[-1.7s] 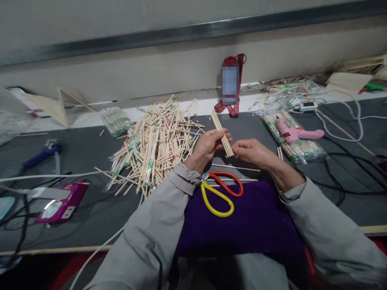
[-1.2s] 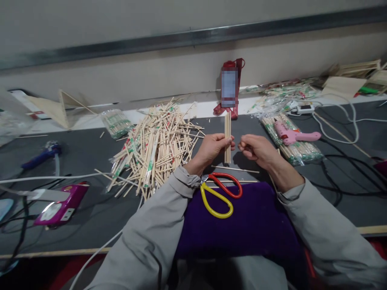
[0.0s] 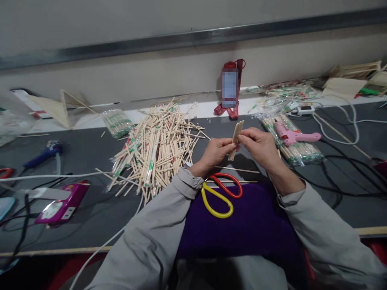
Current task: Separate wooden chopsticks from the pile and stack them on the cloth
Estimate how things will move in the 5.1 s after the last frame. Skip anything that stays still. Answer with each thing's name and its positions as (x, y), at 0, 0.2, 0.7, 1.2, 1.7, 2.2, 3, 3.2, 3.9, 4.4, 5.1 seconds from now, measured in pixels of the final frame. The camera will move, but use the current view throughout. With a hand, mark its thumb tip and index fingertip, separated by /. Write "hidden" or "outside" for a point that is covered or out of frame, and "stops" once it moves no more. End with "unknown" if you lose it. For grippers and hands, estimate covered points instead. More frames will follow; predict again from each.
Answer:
small bunch of wooden chopsticks: (236, 141) (236, 141) (236, 141) (236, 141) (235, 143) (226, 140) (230, 140) (229, 140) (224, 131) (223, 135) (227, 137)
single wooden chopstick: hidden hidden hidden hidden hidden (239, 146) (238, 170) (238, 170) hidden hidden hidden
left hand: (238, 145)/(240, 150) (239, 144)/(240, 150) (238, 144)/(238, 151) (240, 145)/(241, 150) (240, 146)/(239, 152) (232, 139)/(234, 140) (234, 143)/(233, 148) (234, 141)/(233, 146) (231, 129)/(232, 129) (225, 130)/(227, 130) (232, 134)/(233, 134)
right hand: (240, 137)/(236, 141) (240, 137)/(236, 139) (240, 137)/(237, 138) (240, 137)/(236, 138) (239, 138)/(236, 139) (242, 152)/(243, 155) (233, 160)/(229, 161) (234, 158)/(231, 160) (240, 152)/(237, 154) (239, 149)/(234, 156) (243, 158)/(243, 165)

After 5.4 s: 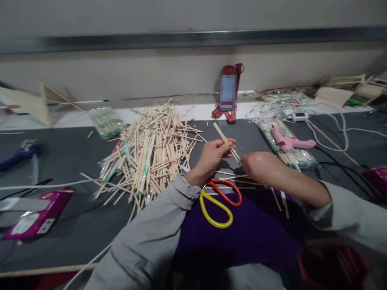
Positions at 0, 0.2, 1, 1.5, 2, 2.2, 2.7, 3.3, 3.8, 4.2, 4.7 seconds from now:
left hand: (233, 142)/(234, 142) (229, 141)/(231, 142) (227, 144)/(230, 144) (231, 145)/(232, 147) (233, 148)/(233, 154) (235, 150)/(236, 152) (234, 151)/(233, 154) (230, 152)/(234, 152) (231, 153)/(232, 154) (229, 153)/(231, 152) (234, 154)/(235, 155)
right hand: (247, 166)/(247, 170) (250, 147)/(254, 151) (219, 125)/(217, 129) (229, 131)/(226, 136) (231, 135)/(230, 139) (235, 133)/(232, 137) (244, 124)/(237, 128) (241, 129)/(233, 128) (234, 132)/(226, 130) (234, 135)/(226, 128) (242, 138)/(231, 130)

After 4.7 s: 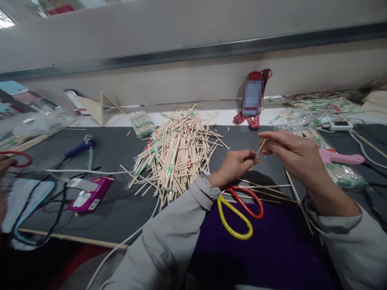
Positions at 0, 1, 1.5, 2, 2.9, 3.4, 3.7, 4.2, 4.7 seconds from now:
small bunch of wooden chopsticks: (259, 151) (292, 152) (264, 141) (261, 147) (240, 140) (247, 145) (246, 144) (248, 146) (251, 143)
single wooden chopstick: hidden hidden hidden hidden (261, 142) (252, 147) (253, 146) (251, 146) (255, 145)
left hand: (258, 161)/(260, 162) (308, 170)/(301, 168) (279, 151)/(274, 151) (270, 151)/(267, 154) (247, 141)/(243, 144) (254, 148)/(251, 152) (254, 146)/(250, 150) (255, 148)/(252, 152) (260, 148)/(256, 150)

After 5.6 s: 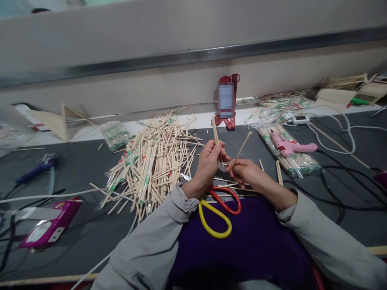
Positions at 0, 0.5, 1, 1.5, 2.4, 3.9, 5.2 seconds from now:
small bunch of wooden chopsticks: (216, 141) (225, 151) (216, 145) (228, 154) (234, 160) (228, 152) (218, 143)
single wooden chopstick: (241, 151) (238, 151) (227, 148) (236, 161) (239, 164) (236, 158) (225, 148)
left hand: (222, 144)/(223, 146) (237, 160)/(234, 159) (232, 152)/(227, 153) (239, 165)/(235, 166) (240, 171)/(236, 173) (240, 160)/(238, 164) (228, 146)/(230, 148)
right hand: (233, 171)/(228, 170) (227, 176)/(229, 180) (224, 176)/(224, 180) (252, 142)/(245, 141) (250, 152)/(244, 152) (245, 153)/(242, 155) (230, 170)/(227, 176)

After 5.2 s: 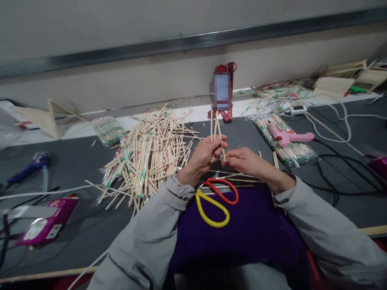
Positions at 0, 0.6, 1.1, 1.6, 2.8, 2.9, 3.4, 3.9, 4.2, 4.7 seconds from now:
small bunch of wooden chopsticks: (214, 135) (233, 129) (231, 138) (232, 136) (232, 136) (232, 136) (211, 124) (194, 110) (197, 111) (169, 95)
single wooden chopstick: (221, 139) (235, 130) (234, 138) (234, 136) (235, 136) (234, 136) (238, 147) (236, 171) hidden hidden
left hand: (224, 137)/(226, 139) (238, 136)/(238, 145) (233, 148)/(237, 153) (232, 142)/(235, 146) (234, 142)/(232, 149) (233, 141)/(232, 149) (219, 127)/(219, 129) (203, 114)/(204, 116) (205, 114)/(206, 117) (179, 100)/(183, 103)
right hand: (226, 162)/(224, 167) (233, 130)/(233, 139) (232, 136)/(232, 145) (232, 134)/(234, 142) (233, 134)/(233, 142) (234, 133)/(232, 140) (237, 151)/(238, 157) (238, 172)/(235, 179) (235, 153)/(227, 155) (231, 133)/(231, 134)

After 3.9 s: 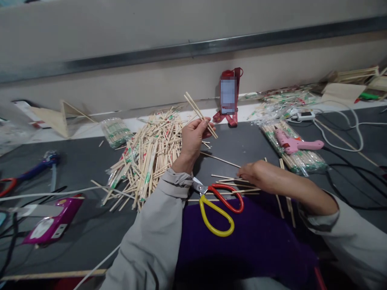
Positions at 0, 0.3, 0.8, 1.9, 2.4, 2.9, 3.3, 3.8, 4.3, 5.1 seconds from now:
small bunch of wooden chopsticks: (201, 115) (203, 116) (178, 100) (184, 104) (206, 118) (218, 130) (217, 130) (221, 130) (219, 129) (235, 143)
single wooden chopstick: (221, 160) (221, 160) (221, 160) (205, 145) (230, 135) (220, 131) (219, 130) (223, 132) (222, 130) (238, 143)
left hand: (209, 119)/(211, 121) (212, 119)/(213, 122) (188, 106)/(191, 108) (193, 106)/(196, 110) (214, 121)/(215, 125) (225, 131)/(226, 135) (225, 130)/(223, 134) (229, 134)/(227, 137) (226, 131)/(226, 132) (236, 149)/(237, 153)
right hand: (243, 179)/(241, 186) (240, 159)/(233, 161) (237, 138)/(236, 140) (214, 151)/(215, 151) (244, 148)/(241, 148) (234, 154)/(233, 153) (231, 148)/(230, 155) (232, 155)/(231, 161) (236, 153)/(234, 154) (250, 130)/(242, 128)

